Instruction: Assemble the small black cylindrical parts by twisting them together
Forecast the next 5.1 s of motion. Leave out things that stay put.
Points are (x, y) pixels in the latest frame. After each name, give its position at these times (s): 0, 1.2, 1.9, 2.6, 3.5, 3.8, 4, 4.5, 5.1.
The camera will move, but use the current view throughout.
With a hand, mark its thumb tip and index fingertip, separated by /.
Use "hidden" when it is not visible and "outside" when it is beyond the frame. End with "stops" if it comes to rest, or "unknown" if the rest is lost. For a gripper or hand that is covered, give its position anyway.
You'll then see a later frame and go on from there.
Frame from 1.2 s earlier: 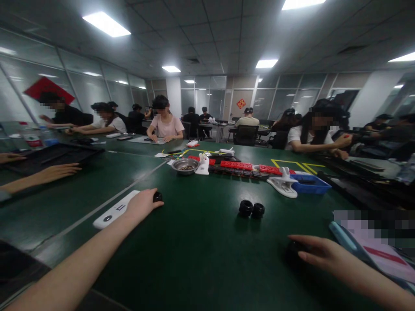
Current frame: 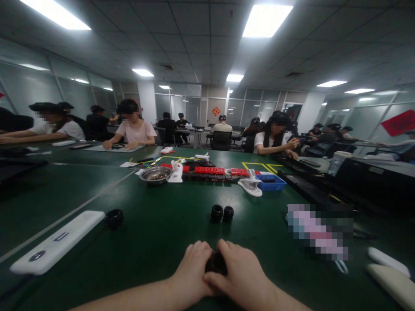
black cylindrical threaded body: (211, 263) (209, 270) (209, 269) (208, 270) (208, 271) (207, 269) (206, 275) stops
black cylindrical cap: (219, 263) (216, 269) (216, 267) (217, 267) (216, 270) (219, 267) (219, 273) (219, 272) (221, 270)
right hand: (212, 278)/(218, 260) (210, 286)/(206, 253) (217, 275)/(205, 247) (218, 276)/(214, 239) (219, 280)/(206, 253) (213, 274)/(214, 256) (221, 281)/(208, 261) (214, 287)/(208, 259) (212, 286)/(215, 256)

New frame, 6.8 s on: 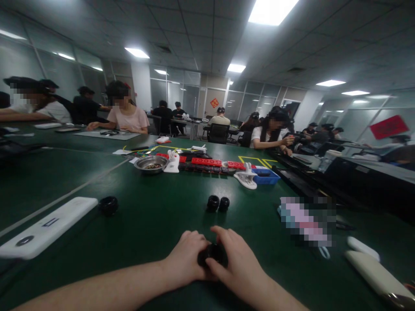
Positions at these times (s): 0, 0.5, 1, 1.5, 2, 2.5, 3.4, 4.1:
left hand: (217, 280)/(211, 257) (217, 279)/(209, 258) (217, 277)/(213, 255) (215, 278)/(215, 251) (214, 273)/(212, 254) (215, 274)/(213, 254) (214, 278)/(208, 253) (213, 272)/(209, 252)
right hand: (215, 263)/(210, 232) (212, 264)/(210, 237) (217, 265)/(209, 243) (215, 270)/(208, 243) (215, 271)/(206, 246) (216, 271)/(206, 244) (216, 273)/(205, 252) (212, 262)/(209, 243)

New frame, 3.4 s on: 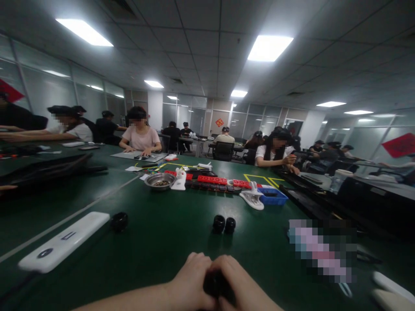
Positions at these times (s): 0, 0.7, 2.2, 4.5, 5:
black cylindrical cap: (220, 284) (223, 279) (223, 277) stops
left hand: (220, 310)/(213, 279) (219, 302)/(215, 278) (216, 295)/(213, 278) stops
right hand: (222, 302)/(211, 276) (218, 289)/(215, 266) (224, 289)/(213, 264) (223, 291)/(216, 258) (222, 287)/(215, 258)

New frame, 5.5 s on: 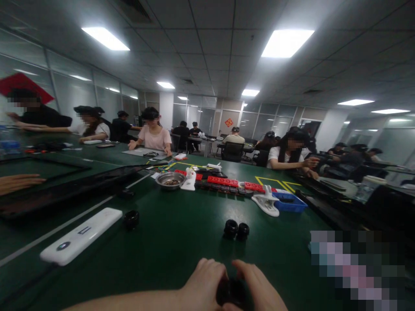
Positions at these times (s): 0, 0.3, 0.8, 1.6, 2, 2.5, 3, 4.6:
right hand: (234, 303)/(228, 266) (240, 307)/(228, 271) outside/(228, 273) (238, 306)/(228, 272) (237, 302)/(231, 264) (237, 307)/(229, 267) (237, 306)/(230, 265) (240, 310)/(227, 272)

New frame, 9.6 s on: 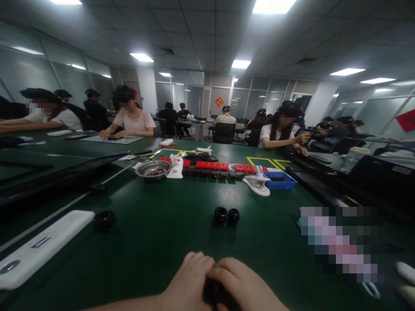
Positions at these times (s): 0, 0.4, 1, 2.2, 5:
black cylindrical threaded body: (209, 291) (209, 288) (209, 288) (210, 287) (212, 281)
black cylindrical cap: (220, 293) (221, 288) (220, 289) (224, 285) (224, 283)
left hand: (221, 307)/(215, 281) (221, 305)/(215, 281) outside/(218, 279) outside/(213, 283) outside/(213, 278)
right hand: (217, 302)/(208, 278) (220, 301)/(209, 275) (219, 308)/(206, 270) (225, 299)/(217, 259) unknown

